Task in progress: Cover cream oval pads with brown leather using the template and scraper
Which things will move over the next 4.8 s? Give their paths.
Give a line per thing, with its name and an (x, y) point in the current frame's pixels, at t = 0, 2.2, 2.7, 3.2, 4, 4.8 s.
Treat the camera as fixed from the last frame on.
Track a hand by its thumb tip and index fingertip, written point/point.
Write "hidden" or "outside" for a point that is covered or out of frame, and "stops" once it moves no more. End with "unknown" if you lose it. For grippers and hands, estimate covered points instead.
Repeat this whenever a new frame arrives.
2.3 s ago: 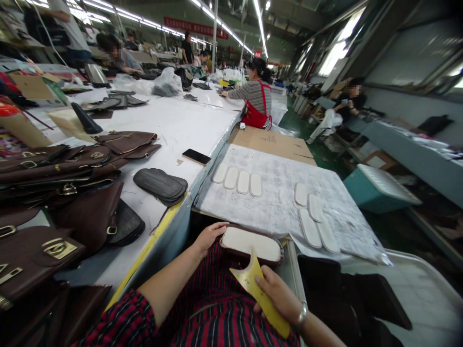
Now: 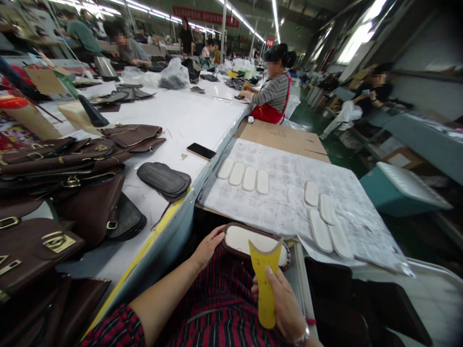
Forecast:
yellow plastic scraper: (265, 277) (288, 220) stops
brown oval leather piece: (163, 178) (164, 175) hidden hidden (262, 238) (259, 238)
left hand: (224, 233)/(228, 226) (182, 188)/(180, 186) unknown

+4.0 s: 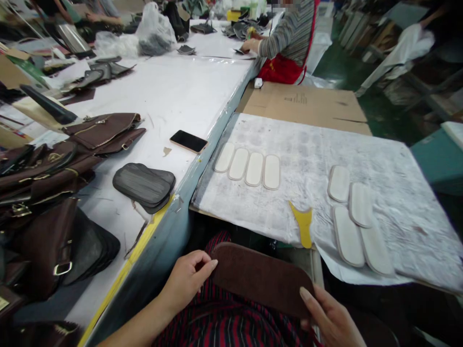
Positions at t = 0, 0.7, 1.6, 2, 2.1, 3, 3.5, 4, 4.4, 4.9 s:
brown oval leather piece: (260, 279) (257, 281) (255, 274) (252, 274) (252, 274) (262, 277) stops
left hand: (216, 262)/(211, 273) (216, 258)/(208, 269) (217, 257)/(209, 268) (216, 260)/(205, 268) (215, 260)/(205, 269) (249, 280)/(246, 260) (267, 307)/(277, 283) (268, 305)/(287, 281) (281, 317)/(300, 296) (239, 271)/(237, 238)
right hand: (299, 294)/(290, 286) (294, 294)/(290, 294) (303, 288)/(307, 307) (305, 289)/(309, 305) (305, 289)/(308, 306) (304, 290)/(308, 306) (305, 296)/(307, 313) (304, 299)/(311, 316) (305, 302)/(314, 319) (304, 302)/(312, 304)

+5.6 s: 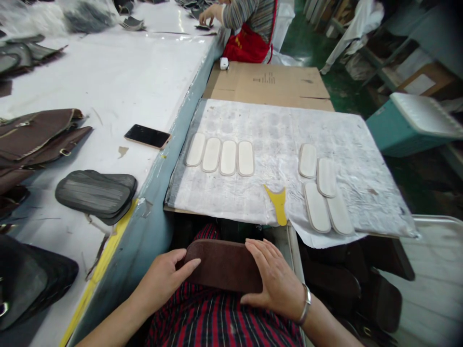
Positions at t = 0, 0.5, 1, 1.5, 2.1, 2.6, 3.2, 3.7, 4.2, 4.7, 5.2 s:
brown oval leather piece: (228, 266) (225, 266) (218, 266) (213, 270) (208, 269) (211, 268) (208, 268) (208, 267) (223, 270) (218, 275) (225, 269)
left hand: (198, 260)/(191, 270) (192, 259)/(179, 274) (187, 260)/(179, 274) (186, 265)/(176, 277) (183, 264)/(173, 277) (185, 264)/(179, 276) (186, 263)/(176, 270) (189, 279)/(193, 250) (192, 281)/(192, 245) (193, 270)/(187, 246) (191, 266)/(187, 272)
right hand: (244, 302)/(245, 246) (239, 303)/(238, 245) (212, 299)/(212, 245) (204, 304)/(206, 246) (199, 295)/(203, 246) (202, 293)/(202, 245) (200, 294)/(203, 244) (199, 283)/(201, 244) (249, 277)/(249, 248) (242, 285)/(242, 249) (233, 295)/(236, 248)

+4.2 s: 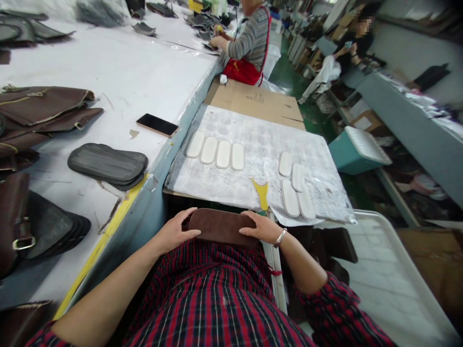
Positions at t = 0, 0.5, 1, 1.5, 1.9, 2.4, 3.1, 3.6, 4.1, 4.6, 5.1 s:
brown bag with cream oval base pad: hidden hidden hidden hidden hidden (218, 220) (204, 209) hidden hidden hidden hidden
brown oval leather piece: (222, 227) (220, 226) (225, 223) (230, 220) (232, 221) (247, 223) (229, 225) (225, 223) (223, 222) (220, 222) (217, 221)
left hand: (200, 230)/(198, 208) (202, 220)/(196, 207) (200, 218)/(194, 226) (222, 210)/(210, 222) (218, 219)/(209, 223) (257, 221)/(253, 224) (224, 222)/(221, 227) (202, 221)/(192, 232) (203, 218)/(193, 229) (195, 220)/(189, 231) (194, 216)/(188, 227)
right hand: (242, 231)/(241, 215) (237, 232)/(238, 210) (231, 239)/(233, 210) (229, 243)/(231, 209) (238, 247)/(239, 209) (241, 241)/(241, 212) (241, 248)/(243, 209) (238, 244)/(238, 210) (231, 239)/(232, 210) (230, 240)/(230, 211) (220, 237)/(222, 208)

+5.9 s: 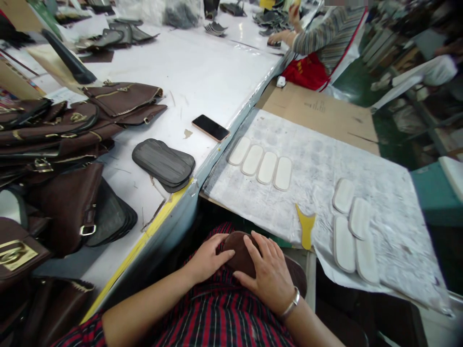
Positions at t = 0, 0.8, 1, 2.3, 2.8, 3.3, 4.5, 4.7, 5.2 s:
brown oval leather piece: (252, 259) (251, 268) (251, 272) (265, 281) (265, 280) (264, 280) (255, 265) (255, 264) (251, 259)

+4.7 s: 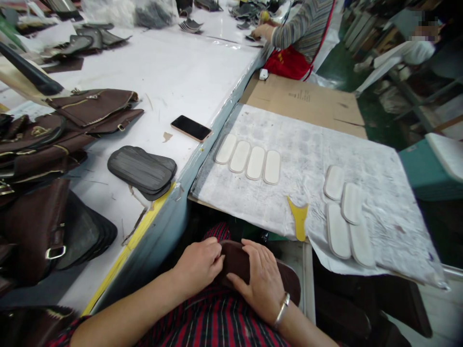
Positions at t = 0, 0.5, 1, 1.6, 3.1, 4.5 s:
left hand: (221, 256)/(215, 264) (225, 258)/(216, 259) (240, 260)/(236, 266) (258, 259)/(240, 270) (226, 267)/(214, 279) (223, 264)/(208, 275)
right hand: (233, 274)/(241, 251) (230, 273)/(239, 241) (237, 275)/(240, 237) (238, 282)/(248, 240) (257, 255)/(249, 244) (254, 261)/(248, 241)

